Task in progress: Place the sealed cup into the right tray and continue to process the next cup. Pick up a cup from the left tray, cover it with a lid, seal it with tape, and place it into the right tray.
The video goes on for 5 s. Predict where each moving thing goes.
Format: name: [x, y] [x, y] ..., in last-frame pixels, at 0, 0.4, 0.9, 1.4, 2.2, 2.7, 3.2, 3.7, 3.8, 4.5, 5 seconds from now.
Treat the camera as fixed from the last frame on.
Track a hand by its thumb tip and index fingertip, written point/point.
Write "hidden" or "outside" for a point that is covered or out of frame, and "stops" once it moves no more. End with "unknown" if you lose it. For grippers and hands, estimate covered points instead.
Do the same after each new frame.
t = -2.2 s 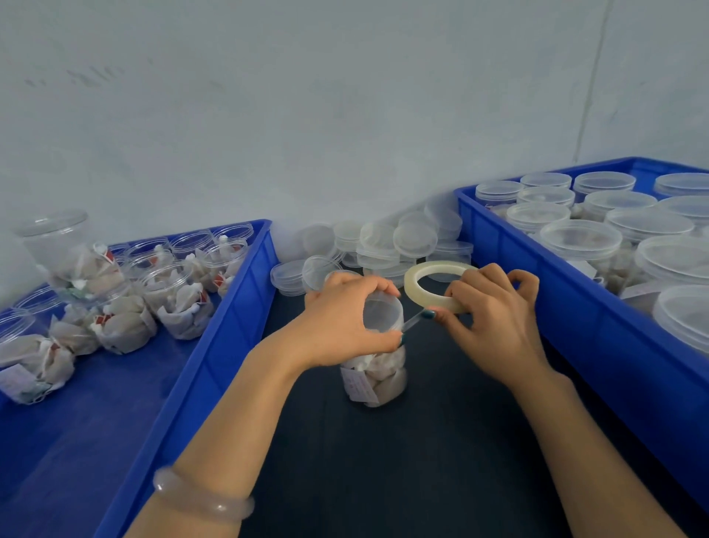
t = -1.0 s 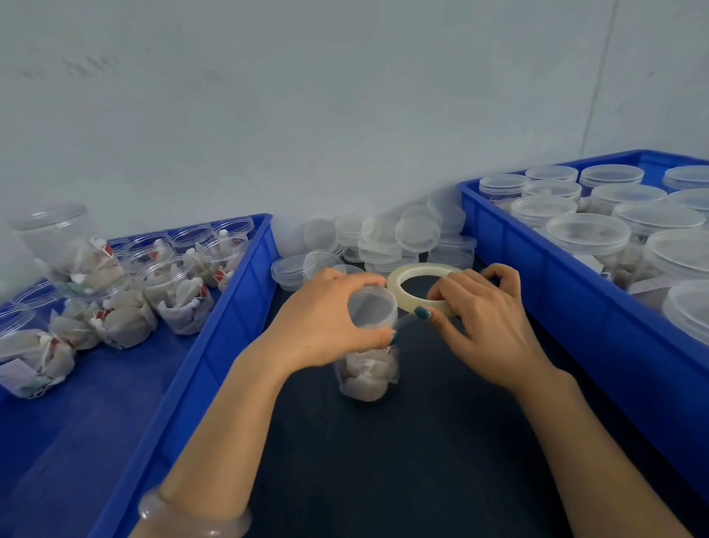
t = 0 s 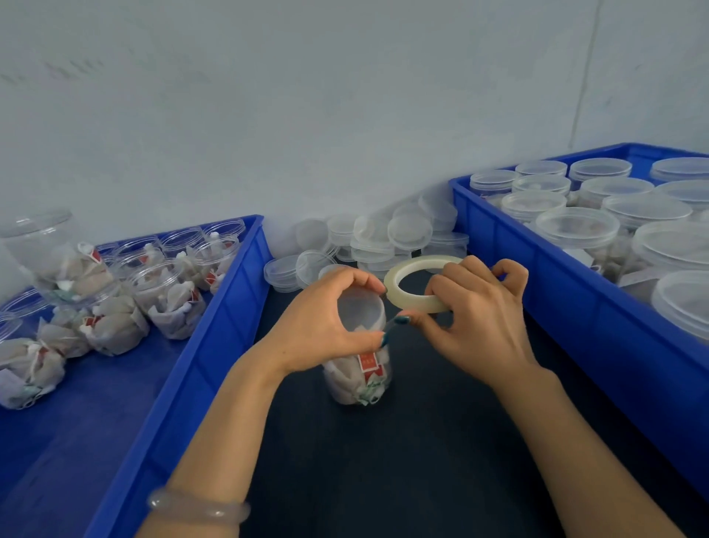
clear lidded cup of tea bags: [358, 353] [360, 352] [358, 357] [353, 358] [365, 375] [368, 365] [399, 311] [636, 208] [646, 216] [633, 231] [616, 244]
roll of clear tape: [425, 283] [421, 286] [408, 289] [406, 284] [423, 313] [413, 323] stops
left hand: [385, 338]/[386, 288] [387, 337]/[372, 288] [403, 336]/[374, 286] [392, 317]/[369, 289] [415, 328]/[402, 312] [358, 289]/[372, 291] [328, 315]/[346, 308] [350, 340]/[361, 331] [350, 340]/[361, 331] [351, 342]/[362, 333] [358, 348]/[371, 341]
right hand: [404, 302]/[438, 309] [399, 303]/[430, 309] [404, 308]/[404, 311] [406, 299]/[401, 301] [412, 326]/[405, 334] [387, 315]/[375, 284] [395, 306]/[422, 243] [648, 139]/outside [635, 150]/outside [580, 229]/[695, 173] [562, 251]/[602, 219]

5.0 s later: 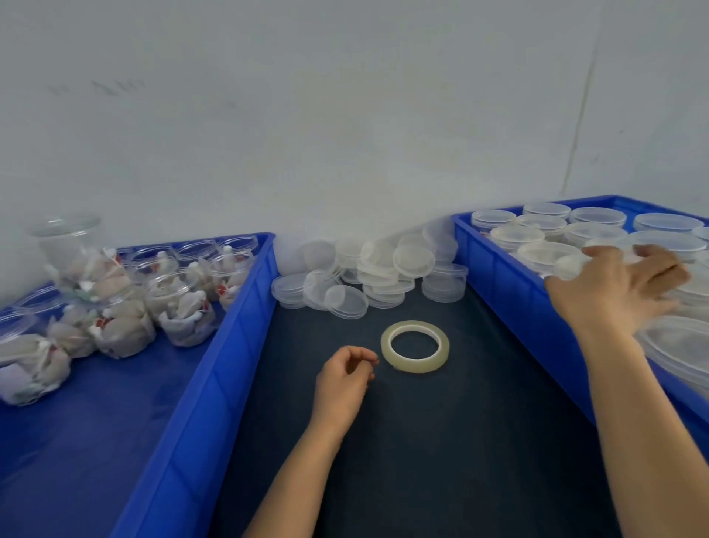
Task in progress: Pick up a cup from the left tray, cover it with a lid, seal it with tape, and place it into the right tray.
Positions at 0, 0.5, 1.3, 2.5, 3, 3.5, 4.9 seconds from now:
clear lidded cup of tea bags: [604, 286] hidden hidden [609, 311] stops
clear cup of tea bags: [33, 359] [33, 359] [17, 368] [348, 369] [375, 367] [375, 367] [386, 363]
translucent round lid: [346, 301] [346, 301] [346, 301] [346, 301] [346, 301] [322, 287] [388, 323]
left hand: [364, 366]/[377, 360] [276, 460]/[289, 417] [17, 359]/outside [369, 347]/[334, 307] [351, 321]/[343, 297] [318, 288]/[314, 292] [422, 316]/[379, 303]
right hand: [556, 289]/[591, 263] [497, 303]/[523, 273] [3, 494]/[45, 391] [328, 405]/[350, 322] [363, 406]/[373, 333] [362, 407]/[373, 333] [369, 390]/[372, 355]

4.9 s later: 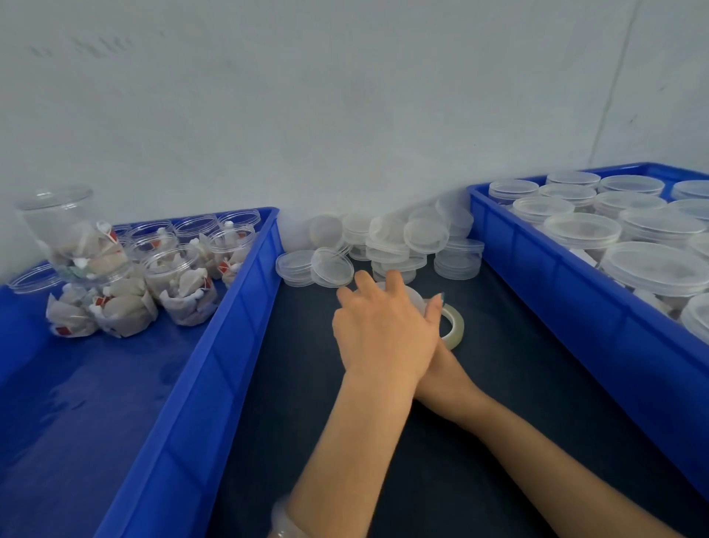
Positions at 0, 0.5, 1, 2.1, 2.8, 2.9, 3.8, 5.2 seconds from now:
roll of clear tape: [434, 326] [434, 326] [434, 326] [429, 325] [430, 276] [428, 276] [438, 281] [464, 288]
clear cup of tea bags: [397, 344] [394, 356] [397, 357] [396, 366] [391, 361] stops
translucent round lid: [399, 302] [397, 310] [402, 305] [386, 315] stops
left hand: [437, 294]/[389, 280] [434, 332]/[439, 287] [432, 316]/[430, 277] [414, 327]/[416, 294] [414, 296]/[397, 286] [411, 293]/[392, 289] [412, 297]/[390, 304] [343, 346]/[325, 347]
right hand: [379, 372]/[382, 335] [372, 377]/[383, 316] [370, 374]/[378, 320] [430, 365]/[426, 317] [441, 311]/[440, 289] [437, 313]/[435, 291] [430, 313]/[427, 297] [449, 299]/[476, 309]

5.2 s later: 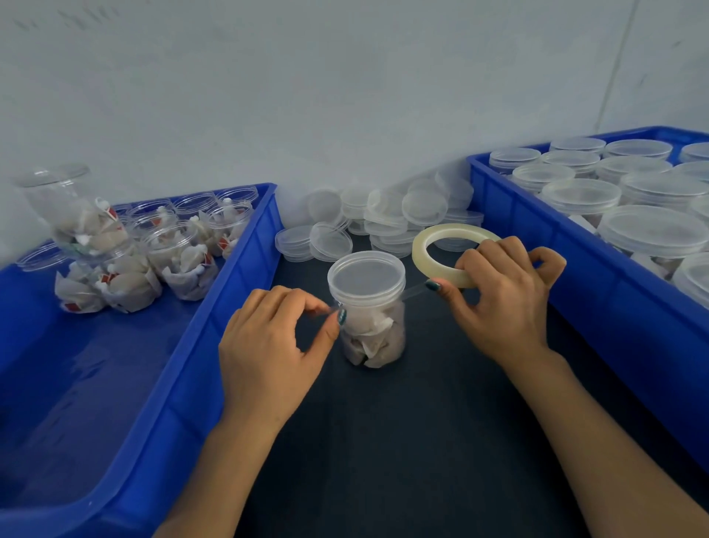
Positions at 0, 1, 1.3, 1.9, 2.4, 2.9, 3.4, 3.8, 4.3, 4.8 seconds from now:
roll of clear tape: [458, 255] [448, 260] [448, 259] [447, 246] [455, 262] [478, 250] [465, 254] [452, 262] [470, 254] [466, 253]
clear cup of tea bags: [369, 313] [369, 313] [375, 317] [387, 315] [389, 316] [389, 313] [405, 318] [401, 322] [395, 327] [394, 330]
translucent round lid: [367, 276] [367, 276] [377, 276] [387, 276] [389, 274] [388, 272] [399, 280] [398, 277] [392, 285] [392, 292]
left hand: [336, 312]/[320, 314] [303, 257]/[321, 256] [444, 280]/[394, 246] [424, 310]/[407, 232] [428, 297]/[413, 232] [418, 301]/[394, 253] [412, 321]/[420, 240] [450, 301]/[411, 251] [420, 320]/[420, 269] [412, 329]/[426, 264]
right hand: [441, 265]/[469, 276] [438, 267]/[461, 277] [452, 260]/[460, 278] [432, 271]/[448, 282] [443, 283]/[466, 300] [453, 269]/[479, 281] [436, 271]/[467, 283] [438, 276]/[459, 296] [452, 271]/[481, 282] [442, 271]/[474, 280]

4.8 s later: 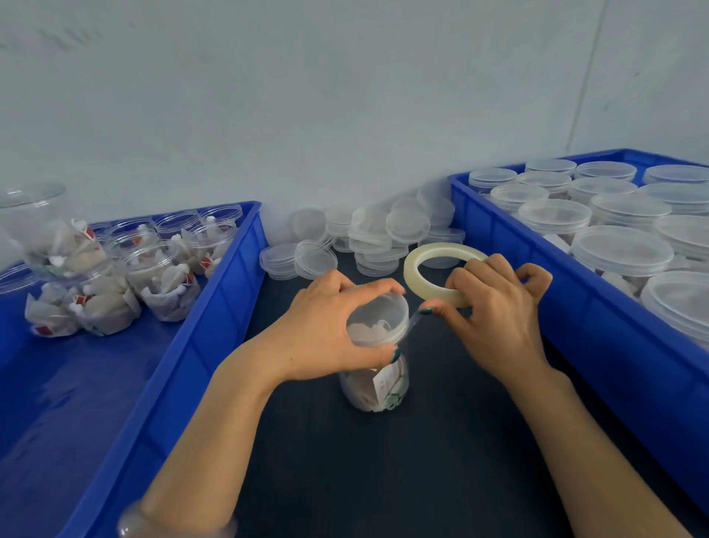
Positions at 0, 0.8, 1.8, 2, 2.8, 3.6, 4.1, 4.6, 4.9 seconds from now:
roll of clear tape: [446, 273] [435, 279] [421, 289] [418, 281] [420, 275] [421, 267] [420, 256] [417, 311] [402, 318]
clear cup of tea bags: [374, 356] [367, 364] [362, 370] [362, 371] [360, 368] [363, 371] [363, 363] [370, 368] [364, 363]
translucent round lid: [373, 316] [366, 315] [361, 325] [360, 325] [359, 322] stops
left hand: [395, 351]/[408, 285] [405, 345]/[391, 295] [389, 367]/[391, 279] [386, 366]/[388, 285] [424, 341]/[392, 281] [400, 310]/[384, 278] [399, 304]/[379, 275] [402, 296]/[394, 283] [376, 286]/[376, 280]
right hand: [424, 292]/[456, 300] [421, 307]/[455, 303] [405, 308]/[436, 310] [399, 307]/[427, 310] [410, 298]/[419, 307] [415, 301]/[417, 309] [409, 284]/[412, 291] [403, 323]/[398, 334] [394, 335]/[380, 330]

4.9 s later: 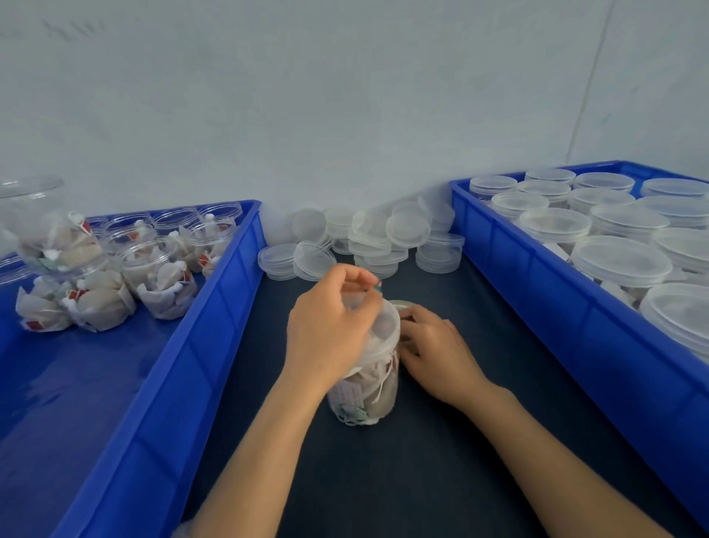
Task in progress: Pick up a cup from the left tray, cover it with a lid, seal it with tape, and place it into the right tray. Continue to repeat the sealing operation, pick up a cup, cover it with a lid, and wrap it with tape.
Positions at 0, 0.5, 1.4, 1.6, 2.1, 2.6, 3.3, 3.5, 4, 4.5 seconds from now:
clear cup of tea bags: [363, 366] [358, 361] [650, 218] [639, 225] [626, 225] [603, 261] hidden hidden hidden hidden
translucent round lid: [363, 323] [356, 325] outside [676, 172] [629, 182] [604, 233] hidden hidden hidden hidden
clear cup of tea bags: [161, 281] [161, 281] [161, 281] [161, 281] [161, 281] [161, 281] [161, 281] [168, 283] [139, 290] [156, 251]
left hand: [378, 289]/[378, 283] [317, 304]/[357, 307] [376, 351]/[393, 348] [376, 354]/[393, 349] [376, 358]/[394, 352] [381, 363]/[398, 356] [269, 373]/[293, 345] [174, 267]/[182, 222] [140, 275]/[145, 275] [147, 228]/[152, 229]
right hand: [393, 339]/[379, 333] [335, 371]/[366, 281] [667, 141]/outside [611, 160]/outside [570, 188]/[672, 175] [564, 246]/[611, 239] [323, 328]/[313, 291] [246, 375]/[239, 325] [139, 322]/[129, 241] [110, 296]/[181, 199]

